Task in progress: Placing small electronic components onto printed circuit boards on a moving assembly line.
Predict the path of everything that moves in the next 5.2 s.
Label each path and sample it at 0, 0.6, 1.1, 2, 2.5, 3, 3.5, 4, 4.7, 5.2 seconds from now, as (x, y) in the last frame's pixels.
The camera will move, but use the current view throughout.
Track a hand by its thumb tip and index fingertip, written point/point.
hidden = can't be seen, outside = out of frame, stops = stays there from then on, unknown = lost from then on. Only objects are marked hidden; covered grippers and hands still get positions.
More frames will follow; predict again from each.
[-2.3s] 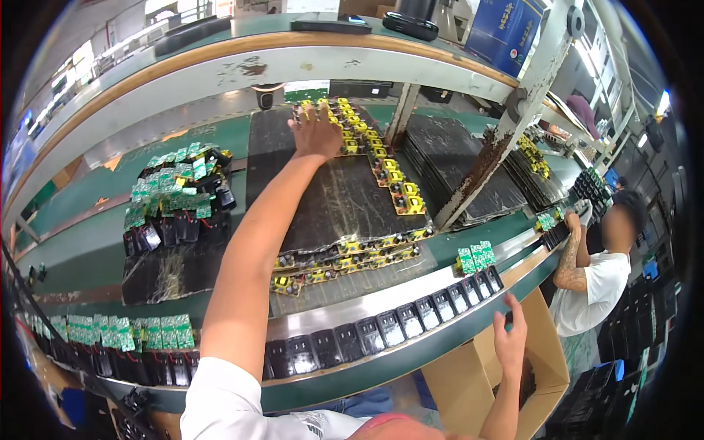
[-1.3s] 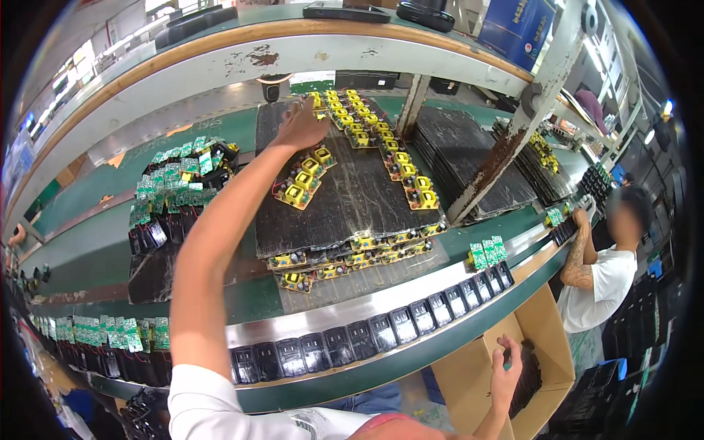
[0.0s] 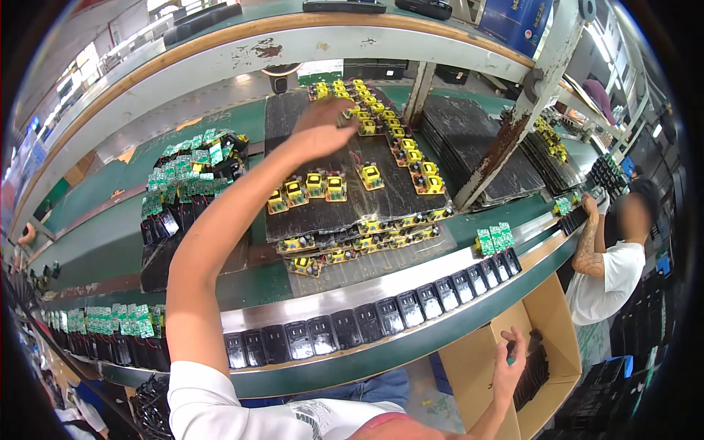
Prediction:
green-handled pliers: (512, 351) (520, 360) (509, 344) (459, 360) (357, 345) (349, 336) (283, 351) (247, 362) (235, 372) (230, 365)
small circuit board with yellow transformer: (277, 201) (277, 201) (277, 201) (263, 201) (299, 330) (316, 342) (231, 356) (206, 356) hidden hidden
left hand: (354, 125)/(351, 108) (321, 109)/(319, 96) (312, 156)/(349, 151) (270, 202)/(263, 176) (301, 344)/(281, 263) (323, 366)/(326, 345) (248, 362)/(248, 355) (210, 349)/(210, 348) (223, 345)/(226, 340) (223, 348)/(225, 343)
right hand: (500, 349)/(509, 331) (513, 345)/(518, 338) (500, 340)/(506, 326) (462, 342)/(461, 325) (332, 342)/(329, 308) (331, 350)/(327, 344) (303, 329)/(273, 307) (274, 334)/(254, 348) (244, 373)/(244, 373) (238, 355)/(240, 363)

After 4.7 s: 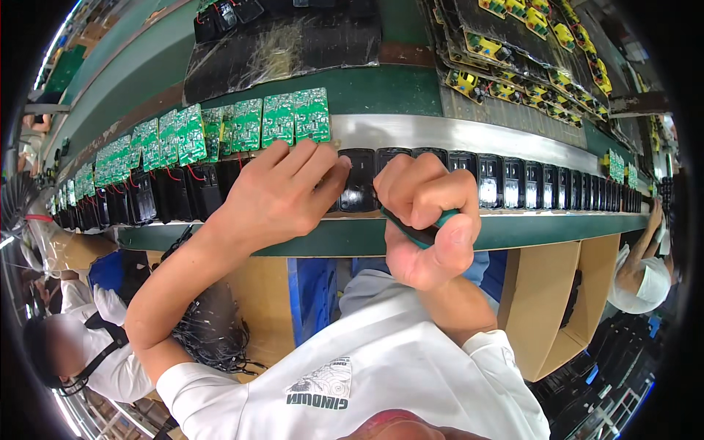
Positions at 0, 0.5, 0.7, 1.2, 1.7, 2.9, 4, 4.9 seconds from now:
green-handled pliers: (411, 220) (403, 205) (391, 187) (378, 193) (417, 227) (420, 225) (424, 186) (551, 238)
small circuit board with yellow transformer: hidden hidden hidden hidden (318, 191) hidden hidden (349, 109)
left hand: (326, 169)/(336, 161) (327, 175)/(335, 166) (327, 177)/(335, 168) (327, 175)/(334, 164) (322, 175)/(335, 165) (336, 172)/(344, 166) (345, 155)/(346, 141) (478, 11)/outside
right hand: (459, 225)/(414, 221) (443, 187)/(414, 201) (421, 157)/(401, 170) (402, 160)/(381, 156) (462, 254)/(427, 215) (465, 247)/(434, 213) (407, 179)/(398, 170) (574, 245)/(554, 221)

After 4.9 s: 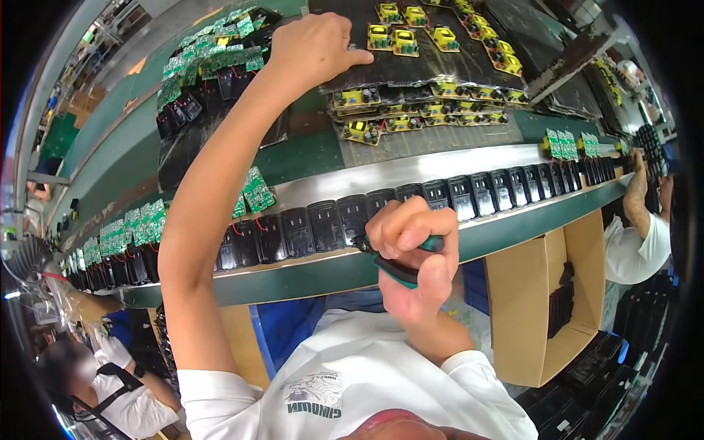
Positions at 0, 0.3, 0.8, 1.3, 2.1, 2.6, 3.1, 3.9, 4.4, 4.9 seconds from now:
green-handled pliers: (398, 258) (464, 188) (407, 194) (334, 238) (319, 262) (318, 262) (306, 232) (322, 267) (323, 267) (319, 253)
small circuit board with yellow transformer: (352, 46) (348, 109) (293, 207) (204, 255) (252, 243) hidden hidden hidden hidden hidden
left hand: (355, 58)/(336, 48) (356, 118)/(350, 52) (330, 196)/(342, 123) (278, 238)/(277, 230) (276, 232)/(284, 218) (280, 233)/(285, 222) (281, 235)/(285, 226) (277, 232)/(280, 225) (288, 229)/(289, 226) (287, 228)/(288, 224)
right hand: (426, 259)/(407, 241) (433, 183)/(467, 120) (347, 196)/(349, 175) (304, 206)/(292, 192) (337, 255)/(323, 248) (336, 247)/(327, 248) (313, 208)/(310, 212) (348, 269)/(336, 254) (346, 272)/(337, 255) unknown

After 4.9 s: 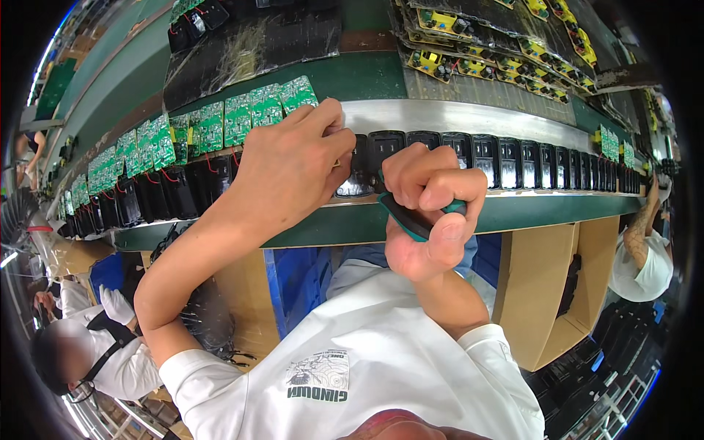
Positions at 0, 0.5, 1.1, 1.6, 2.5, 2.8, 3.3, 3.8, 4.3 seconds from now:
green-handled pliers: (405, 194) (401, 175) (411, 182) (433, 186) (551, 177) (550, 158) (545, 172) (515, 175) (508, 165)
small circuit board with yellow transformer: outside outside outside outside (518, 91) (516, 134) (484, 168) (447, 167) (372, 161)
left hand: (333, 156)/(337, 153) (334, 156)/(338, 148) (333, 153)/(334, 140) (441, 33)/(443, 11) (488, 112)/(535, 5) (481, 155)/(562, 49) (473, 194)/(505, 156) (482, 185)/(475, 172) (395, 169)/(404, 156)

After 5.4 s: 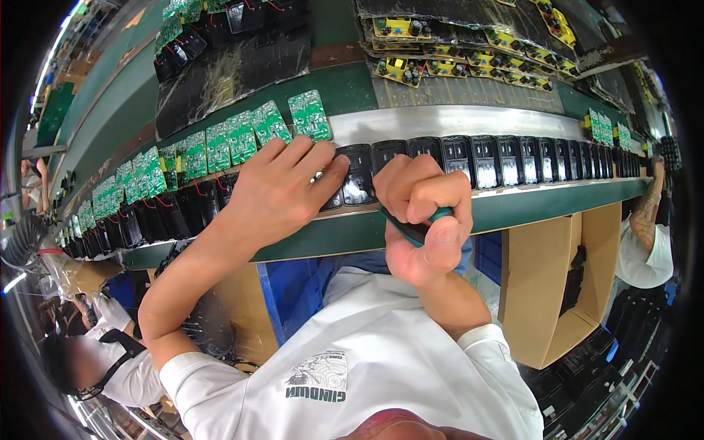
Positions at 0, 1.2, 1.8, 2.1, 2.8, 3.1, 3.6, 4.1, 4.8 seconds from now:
green-handled pliers: (409, 225) (396, 204) (383, 175) (383, 176) (411, 222) (411, 222) (410, 219) (389, 184) (413, 187)
small circuit board with yellow transformer: (316, 177) (318, 170) (316, 167) hidden hidden hidden hidden hidden (344, 113)
left hand: (325, 176)/(340, 158) (326, 173)/(336, 160) (330, 173)/(337, 162) (331, 172)/(336, 164) (338, 160)/(339, 159) (343, 162)/(342, 164) (338, 163)/(338, 162) (348, 163)/(337, 167) (385, 96)/(391, 69)
right hand: (427, 217)/(409, 214) (423, 179)/(407, 194) (400, 146)/(394, 149) (408, 168)/(399, 165) (458, 233)/(431, 204) (451, 230)/(433, 204) (452, 224)/(428, 195) (408, 161)/(395, 153) (409, 198)/(392, 184)

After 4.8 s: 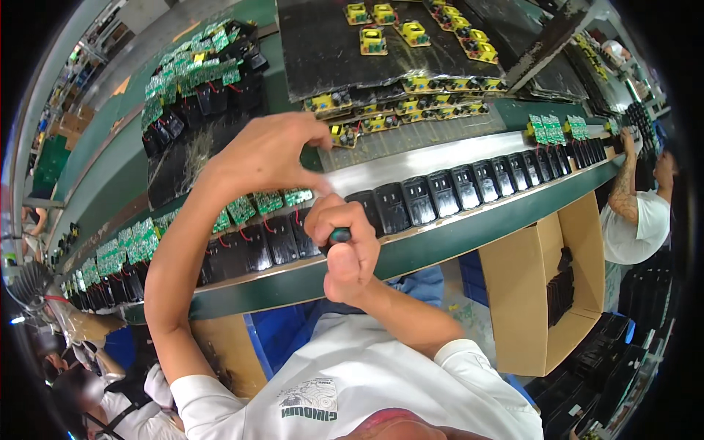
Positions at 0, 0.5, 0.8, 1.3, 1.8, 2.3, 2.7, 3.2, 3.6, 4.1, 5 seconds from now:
green-handled pliers: (336, 239) (441, 231) (460, 188) (435, 221) (410, 214) (434, 232) (433, 216) (419, 213) (408, 231) (379, 254) (374, 262)
small circuit board with yellow transformer: (373, 42) (370, 39) (362, 112) (367, 164) (372, 224) (382, 250) (407, 256) (396, 247) (338, 249) (299, 235) hidden
left hand: (322, 162)/(323, 138) (366, 41)/(346, 8) (361, 128)/(368, 55) (383, 210)/(389, 145) (368, 240)/(359, 214) (382, 272)/(373, 244) (394, 240)/(377, 239) (387, 240)/(380, 244) (338, 244)/(338, 239) (309, 232)/(319, 215) (313, 228)/(319, 213)
right hand: (330, 249)/(321, 239) (410, 237)/(437, 185) (429, 183)/(450, 130) (391, 203)/(388, 187) (360, 232)/(364, 217) (393, 270)/(403, 252) (437, 232)/(425, 240) (462, 202)/(429, 226) (492, 194)/(425, 147) (417, 238)/(385, 237) (391, 246)/(376, 248)

